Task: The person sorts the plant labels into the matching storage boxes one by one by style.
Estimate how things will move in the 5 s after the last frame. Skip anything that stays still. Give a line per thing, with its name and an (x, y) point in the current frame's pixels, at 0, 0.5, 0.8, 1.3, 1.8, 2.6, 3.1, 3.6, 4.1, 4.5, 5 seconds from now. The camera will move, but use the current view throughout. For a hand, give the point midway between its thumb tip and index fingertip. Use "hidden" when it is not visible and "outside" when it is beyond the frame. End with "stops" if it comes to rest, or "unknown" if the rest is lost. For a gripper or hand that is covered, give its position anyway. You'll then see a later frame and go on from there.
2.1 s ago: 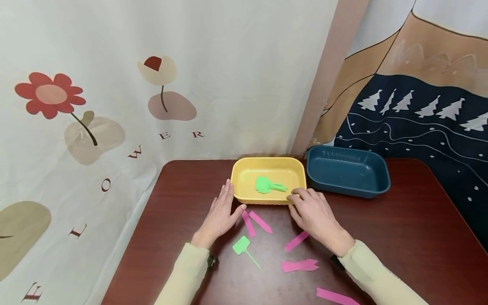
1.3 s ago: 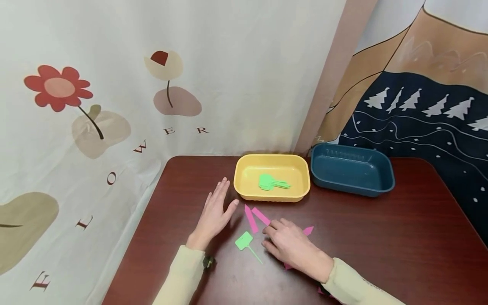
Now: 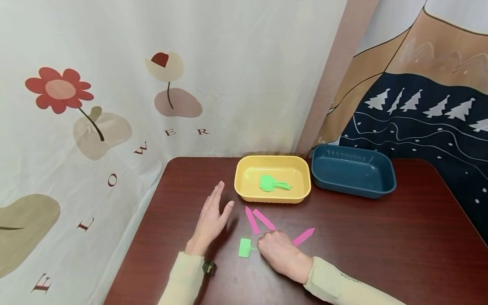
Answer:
green T-shaped plant label: (246, 248) (248, 248) (250, 247) (247, 248) (247, 250) (252, 253) (262, 229) (270, 204) (275, 178) (269, 177) (268, 180)
left hand: (221, 193) (219, 192) (221, 192) (220, 192) (220, 192) (223, 192) (233, 191) (236, 193) (236, 194) unknown
right hand: (261, 249) (264, 249) (256, 246) (242, 251) (243, 250) (243, 245) (255, 225) (263, 200) (268, 173) (264, 171) (262, 174)

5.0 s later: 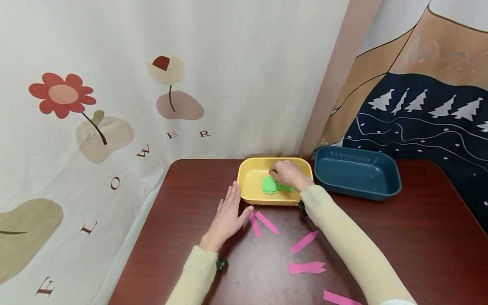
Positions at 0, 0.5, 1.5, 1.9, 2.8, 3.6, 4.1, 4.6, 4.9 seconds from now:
green T-shaped plant label: (270, 183) (251, 185) stops
yellow storage box: (275, 181) (275, 181) (275, 181) (275, 181) (275, 181) (264, 181) (252, 181) stops
dark blue storage box: (358, 173) (358, 173) (358, 173) (358, 173) (357, 172) (341, 172) (329, 172) stops
right hand: (265, 176) (279, 176) (321, 205) (334, 211) (402, 171) (377, 175) (363, 174) (369, 176) (372, 179)

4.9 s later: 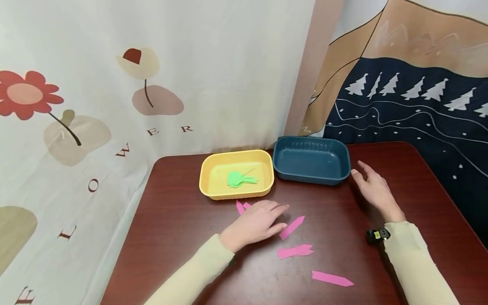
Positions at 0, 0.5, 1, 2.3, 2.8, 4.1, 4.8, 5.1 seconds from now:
pink pointed plant label: (292, 228) (299, 223) (297, 222) (291, 227) (300, 194) (306, 168) (301, 172) (301, 172)
left hand: (281, 217) (293, 228) (286, 224) (279, 227) (289, 194) (298, 166) (298, 182) (294, 203)

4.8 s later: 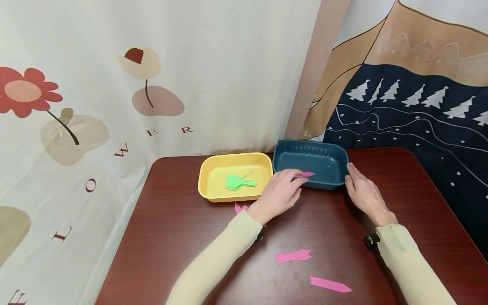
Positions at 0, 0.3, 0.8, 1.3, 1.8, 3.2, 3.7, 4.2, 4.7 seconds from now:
pink pointed plant label: (294, 255) (294, 255) (294, 255) (294, 255) (296, 256) (298, 259) (298, 259) (298, 258) (296, 245)
left hand: (298, 185) (294, 207) (291, 234) (290, 248) (288, 258) (284, 251) (284, 253) (284, 255) (286, 244)

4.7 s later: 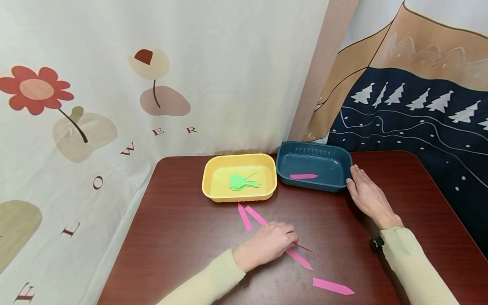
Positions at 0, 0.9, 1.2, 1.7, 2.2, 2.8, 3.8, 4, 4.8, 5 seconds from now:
pink pointed plant label: (299, 246) (303, 184) (307, 177) (309, 170) (308, 175) (303, 175) stops
left hand: (289, 244) (292, 185) (296, 174) (299, 168) (299, 167) (305, 178) (299, 230) (296, 236) (289, 255) (287, 254)

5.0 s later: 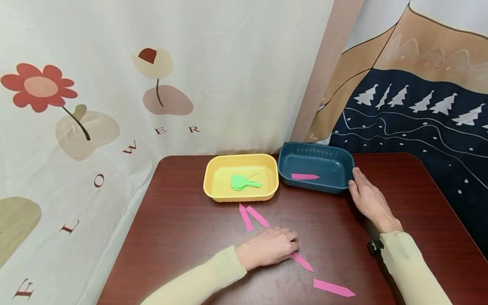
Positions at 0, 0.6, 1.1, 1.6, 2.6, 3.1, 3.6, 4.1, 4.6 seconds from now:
pink pointed plant label: (300, 259) (301, 259) (301, 260) (301, 260) (297, 249) (304, 235) (313, 203) (311, 176) (309, 170)
left hand: (288, 254) (288, 251) (288, 249) (289, 252) (283, 243) (290, 230) (299, 201) (298, 174) (296, 170)

